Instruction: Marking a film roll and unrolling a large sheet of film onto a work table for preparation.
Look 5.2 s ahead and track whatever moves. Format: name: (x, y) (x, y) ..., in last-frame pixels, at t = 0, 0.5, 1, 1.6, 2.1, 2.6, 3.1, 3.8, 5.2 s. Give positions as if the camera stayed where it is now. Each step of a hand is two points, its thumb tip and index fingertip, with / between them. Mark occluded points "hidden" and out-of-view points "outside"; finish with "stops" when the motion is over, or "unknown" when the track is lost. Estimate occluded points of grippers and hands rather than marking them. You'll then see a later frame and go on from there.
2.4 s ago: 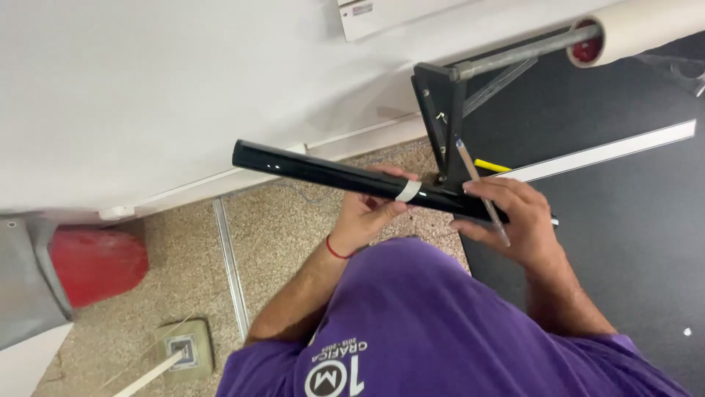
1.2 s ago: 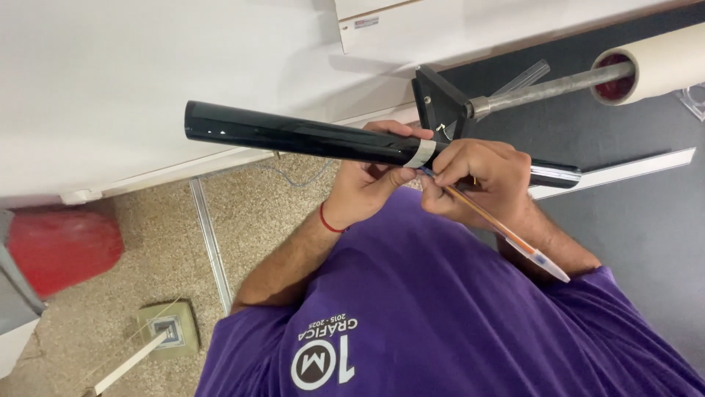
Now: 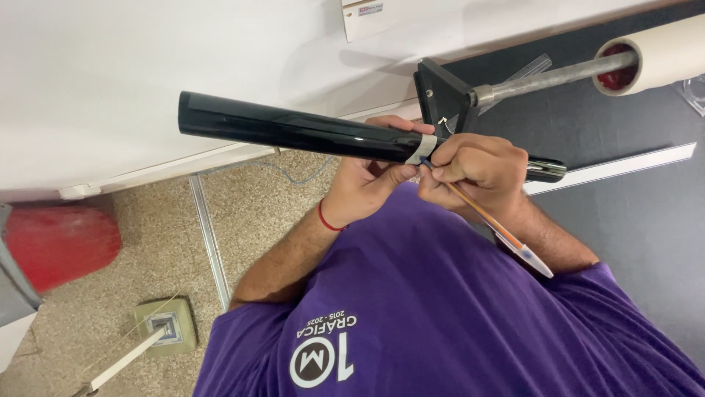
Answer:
orange ballpoint pen: (486, 216) (491, 213) (506, 214) (515, 206) (514, 202) (507, 204) (511, 203) (514, 194) (603, 188)
left hand: (419, 168)/(410, 126) (417, 170)/(409, 130) (417, 170)/(411, 130) (415, 170)/(411, 131) (415, 170)/(410, 132) (416, 170)/(411, 133) (417, 172)/(413, 133) (420, 169)/(417, 131) (404, 166)/(396, 134)
right hand: (425, 161)/(440, 176) (423, 160)/(441, 177) (426, 165)/(451, 180) (430, 166)/(450, 173) (430, 164)/(451, 176) (430, 161)/(445, 175) (430, 163)/(448, 176) (434, 158)/(452, 169) (592, 122)/(593, 107)

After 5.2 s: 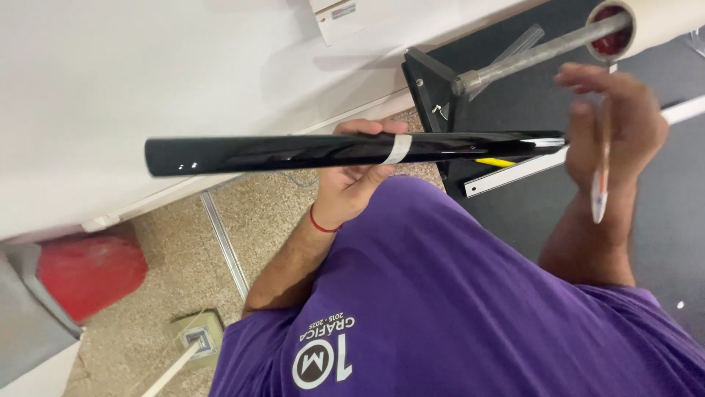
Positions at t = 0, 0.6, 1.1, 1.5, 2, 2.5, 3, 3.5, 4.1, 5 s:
glossy black film roll with tape band: (372, 149) (423, 153) (466, 172) (419, 193) (474, 323) outside outside outside outside outside
orange ballpoint pen: (603, 160) (536, 195) stops
flat silver ruler: (556, 159) (556, 159) (580, 144) (560, 162) (546, 203) stops
left hand: (392, 164)/(378, 134) (434, 173)/(416, 139) (466, 191)/(458, 153) (418, 209)/(417, 173) (461, 327)/(478, 299) outside outside outside outside outside
right hand: (582, 92)/(582, 77) (551, 201)/(568, 174) (495, 162)/(526, 168) (518, 185)/(526, 177) (525, 337)/(519, 310) outside outside outside outside outside

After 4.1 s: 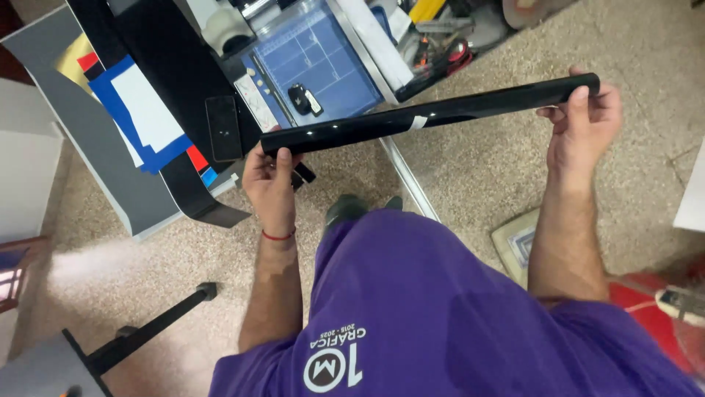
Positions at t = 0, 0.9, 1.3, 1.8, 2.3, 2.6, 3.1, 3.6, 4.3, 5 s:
glossy black film roll with tape band: (424, 116) outside outside hidden hidden hidden hidden hidden hidden hidden
left hand: (284, 151)/(278, 137) outside outside (361, 141)/(347, 136) (347, 220)/(324, 219) (314, 305)/(281, 315) (280, 392)/outside outside outside outside
right hand: (582, 89)/(585, 91) outside outside (392, 86)/(378, 58) (358, 137)/(325, 111) (331, 222)/(311, 214) (277, 301)/(266, 301) (190, 386)/(184, 394) outside outside

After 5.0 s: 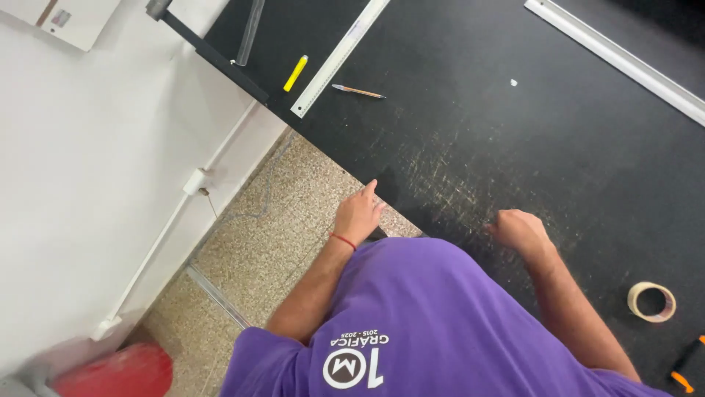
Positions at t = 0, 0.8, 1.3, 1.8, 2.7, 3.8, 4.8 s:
yellow utility knife: (295, 74) (299, 65) (279, 57) (261, 48) (244, 35) stops
flat silver ruler: (350, 42) (370, 31) (336, 8) outside outside stops
long aluminum straightedge: (628, 64) (628, 64) (628, 64) (628, 64) (628, 64) (607, 129) (306, 38)
left hand: (383, 206)/(374, 181) (313, 89)/(301, 73) (296, 81)/(281, 70) (280, 67)/(268, 63) (349, 122)/(345, 98) (380, 157)/(377, 135) (262, 157)/(260, 176)
right hand: (489, 230)/(502, 231) (387, 195)/(396, 183) (393, 204)/(405, 193) (390, 198)/(402, 189) (534, 148)/(547, 139) (596, 119)/(610, 128) (276, 110)/(279, 91)

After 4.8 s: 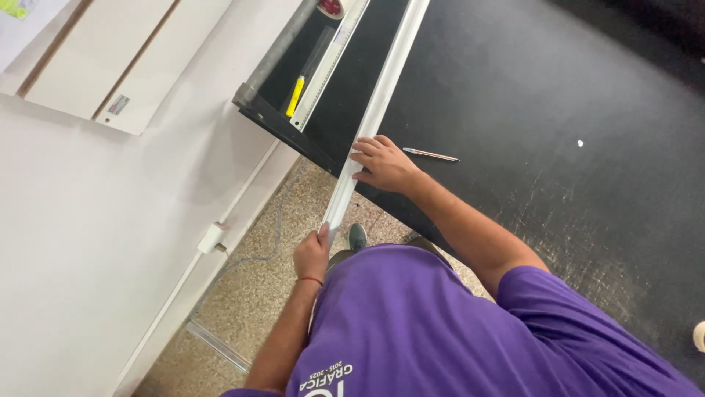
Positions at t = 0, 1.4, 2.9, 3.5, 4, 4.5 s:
orange ballpoint pen: (431, 154) (431, 154) (431, 154) (453, 176) (549, 271) outside
long aluminum straightedge: (380, 99) (400, 51) (408, 41) (408, 41) (408, 41) hidden
masking tape roll: (700, 336) (700, 336) (700, 336) (700, 336) (700, 336) outside
left hand: (327, 226)/(320, 245) (355, 158)/(336, 143) (398, 146)/(399, 129) (437, 183)/(441, 177) (543, 274)/(535, 270) (698, 343)/outside
right hand: (351, 179)/(352, 157) (477, 247)/(480, 237) (476, 281)/(482, 273) (643, 360)/(660, 366) outside outside

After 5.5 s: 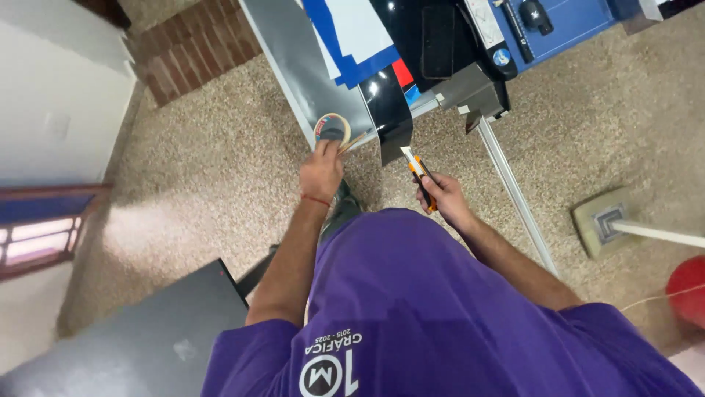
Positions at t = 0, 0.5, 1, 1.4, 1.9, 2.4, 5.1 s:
orange ballpoint pen: (348, 144) (354, 104) (356, 98) (352, 98) (352, 98) (352, 98) hidden
masking tape roll: (332, 131) (334, 95) (334, 90) (335, 84) (335, 84) (335, 84) hidden
black and orange utility knife: (421, 181) (472, 101) outside outside outside hidden hidden
left hand: (336, 155)/(338, 142) (356, 112)/(344, 100) (356, 110)/(335, 94) (344, 141)/(319, 136) (338, 214)/(315, 216) (320, 324)/(301, 333) (181, 381)/(175, 393)
right hand: (423, 176)/(419, 186) (474, 102)/(464, 109) (561, 17)/outside (561, 12)/outside (478, 31)/(479, 4) (326, 197)/(313, 190) unknown

